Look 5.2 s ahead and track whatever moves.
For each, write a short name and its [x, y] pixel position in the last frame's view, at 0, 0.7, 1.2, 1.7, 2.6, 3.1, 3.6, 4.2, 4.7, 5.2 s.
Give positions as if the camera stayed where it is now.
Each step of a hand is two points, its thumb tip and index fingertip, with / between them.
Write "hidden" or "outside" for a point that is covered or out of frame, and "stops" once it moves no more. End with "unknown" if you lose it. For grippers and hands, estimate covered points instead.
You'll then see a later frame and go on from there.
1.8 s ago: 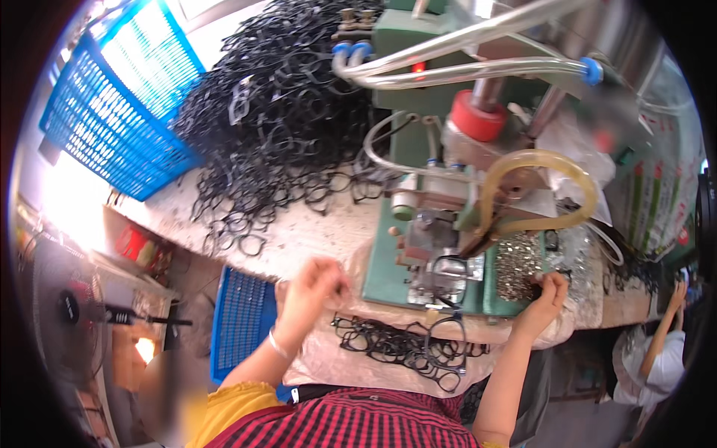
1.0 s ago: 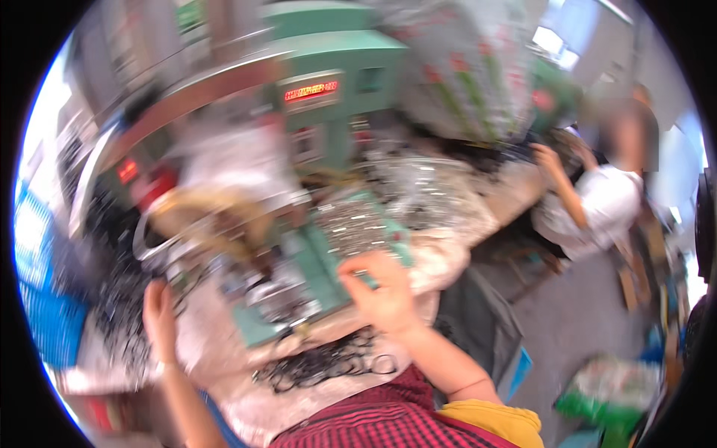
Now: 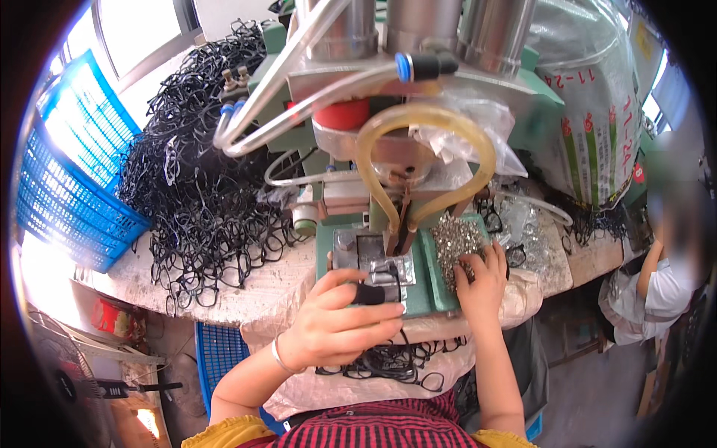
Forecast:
black eyeglass frame: [388, 300] [382, 320] [382, 320] [382, 320] hidden hidden hidden hidden hidden hidden
left hand: [380, 331]/[397, 323] [372, 317]/[394, 291] [403, 353]/[406, 343] [395, 374]/[419, 357] [390, 381]/[418, 365] [390, 384]/[390, 370] [387, 388]/[418, 357] [412, 356]/[414, 350] [413, 330]/[419, 331] [412, 334]/[413, 328]
right hand: [464, 268]/[469, 259] [448, 325]/[443, 321] [436, 371]/[429, 370] [436, 379]/[428, 380] [440, 388]/[435, 388] [430, 390]/[425, 392] [431, 384]/[426, 392] [430, 380]/[425, 385] [419, 373]/[420, 382] [405, 375]/[399, 374]

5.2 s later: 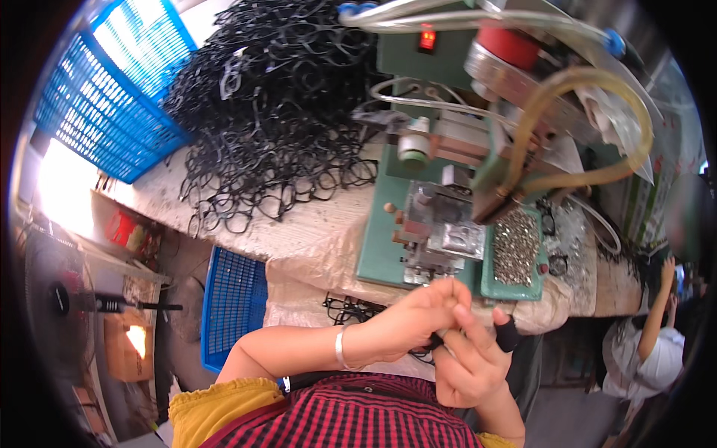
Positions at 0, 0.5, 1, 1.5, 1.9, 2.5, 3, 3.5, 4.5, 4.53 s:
black eyeglass frame: hidden hidden [325, 205] [378, 175] [405, 269] [439, 281] [449, 293] [449, 293] hidden hidden
black eyeglass frame: hidden hidden hidden hidden hidden hidden hidden hidden [378, 219] [401, 242]
left hand: [463, 314]/[465, 308] [322, 182]/[328, 175] [318, 168]/[333, 181] [375, 167]/[386, 159] [434, 289]/[438, 284] [440, 309]/[461, 297] unknown
right hand: [444, 357]/[437, 354] [508, 258]/[509, 253] [494, 256]/[499, 248] [466, 231]/[488, 209] [489, 257]/[505, 229] [532, 254]/[533, 254] [519, 262]/[523, 259] [517, 278]/[520, 272] [473, 251]/[498, 219] [487, 254]/[507, 226]

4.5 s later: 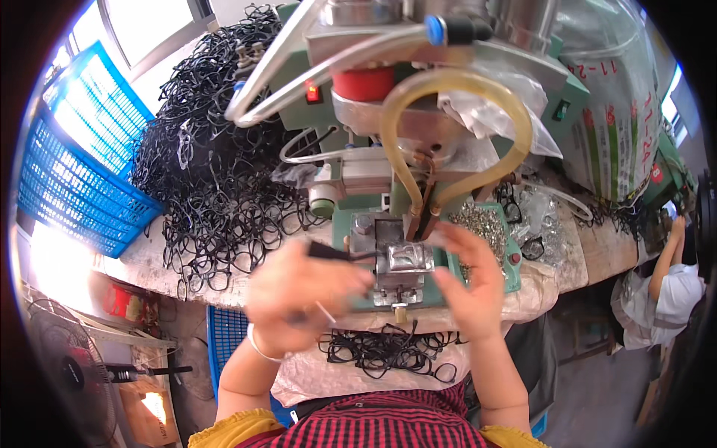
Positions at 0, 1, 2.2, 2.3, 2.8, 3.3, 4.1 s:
black eyeglass frame: [330, 280] [403, 312] [403, 312] [403, 312] hidden hidden hidden
black eyeglass frame: hidden [217, 272] [298, 271] [295, 266] [400, 311] [430, 315] [428, 307]
left hand: [342, 287]/[357, 283] [201, 282]/[202, 272] [290, 248]/[301, 256] [285, 243]/[299, 252] [418, 303]/[422, 323] [395, 308]/[412, 318] [153, 257]/[156, 252]
right hand: [441, 264]/[454, 232] [502, 253]/[503, 247] [422, 250]/[438, 224] [418, 250]/[434, 221] [471, 257]/[475, 242] [499, 250]/[498, 244] [505, 277]/[507, 270]

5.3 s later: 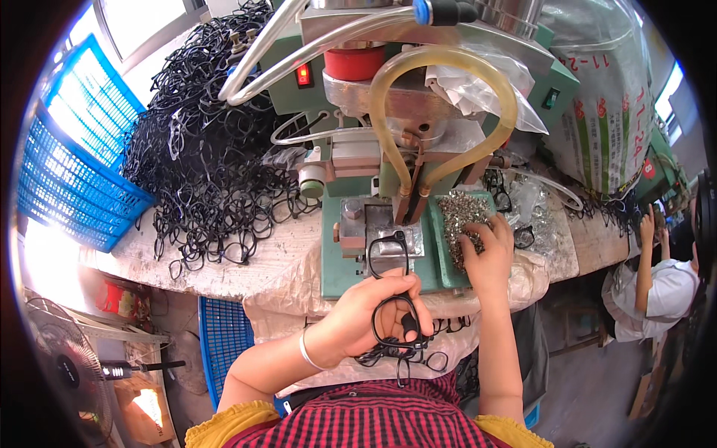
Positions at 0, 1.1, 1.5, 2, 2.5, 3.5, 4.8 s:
black eyeglass frame: hidden hidden [256, 176] [273, 227] [292, 175] [397, 289] hidden
left hand: [404, 273]/[413, 292] [296, 187]/[296, 183] [257, 161]/[262, 163] [256, 220]/[269, 215] [281, 188]/[291, 176] [378, 308]/[403, 299] outside
right hand: [467, 238]/[470, 227] [481, 232]/[484, 223] [476, 257]/[480, 250] [412, 232]/[433, 204] [405, 231]/[431, 198] [459, 239]/[465, 233] [463, 245]/[469, 239]

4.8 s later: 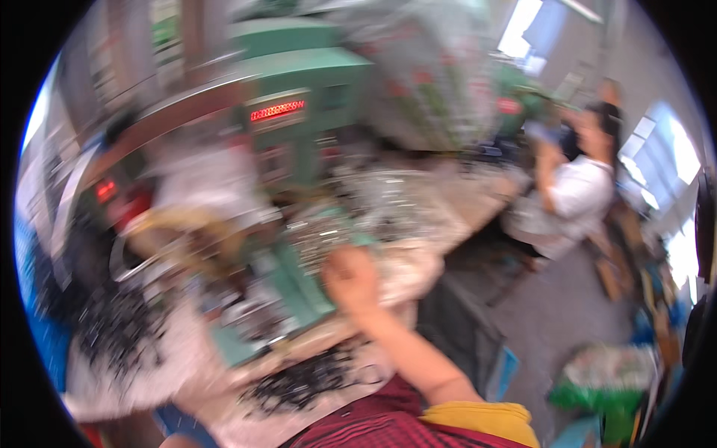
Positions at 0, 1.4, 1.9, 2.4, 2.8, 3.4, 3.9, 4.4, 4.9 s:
black eyeglass frame: hidden [109, 318] [255, 354] [262, 348] [266, 352] [266, 352] [266, 352] [266, 352] hidden
black eyeglass frame: hidden hidden hidden hidden hidden hidden [173, 332] [135, 302] [262, 341]
left hand: outside [84, 311]/[129, 291] [271, 342]/[292, 356] [277, 330]/[297, 342] [174, 332]/[170, 329] [145, 271]/[140, 279] [164, 327]/[166, 319] [134, 320]/[138, 299] [272, 363]/[276, 348]
right hand: [331, 268]/[333, 259] [249, 292]/[257, 259] [356, 282]/[361, 269] [317, 267]/[317, 262] [360, 243]/[355, 239] [379, 284]/[377, 278] [269, 283]/[271, 260] [248, 293]/[254, 252] [340, 262]/[342, 251]

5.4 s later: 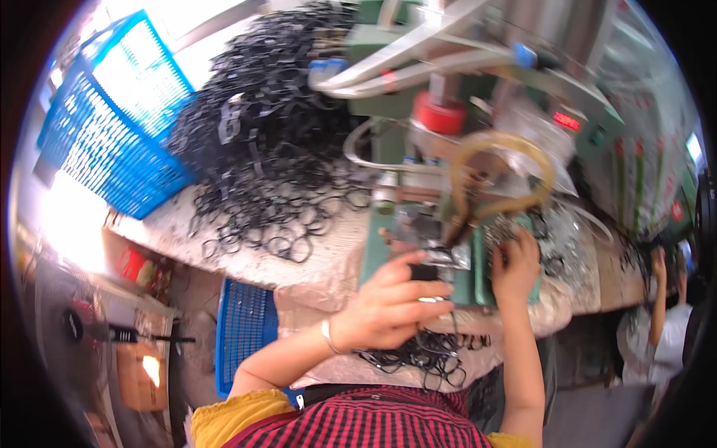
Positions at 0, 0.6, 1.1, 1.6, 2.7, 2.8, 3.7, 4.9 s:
black eyeglass frame: hidden hidden [317, 241] [316, 235] [426, 302] [435, 303] [434, 310] hidden
black eyeglass frame: hidden hidden hidden hidden hidden hidden [306, 210] [391, 262]
left hand: [430, 316]/[447, 306] [325, 232]/[319, 223] [317, 205]/[319, 212] [311, 229]/[327, 226] [437, 312]/[443, 306] [442, 312]/[452, 303] [308, 195]/[313, 188] [388, 273]/[393, 283]
right hand: [501, 251]/[506, 248] [506, 248]/[508, 242] [505, 275]/[508, 269] [454, 246]/[474, 220] [537, 260]/[536, 258] [522, 247]/[523, 244] [524, 309]/[527, 303] [467, 261]/[485, 238]

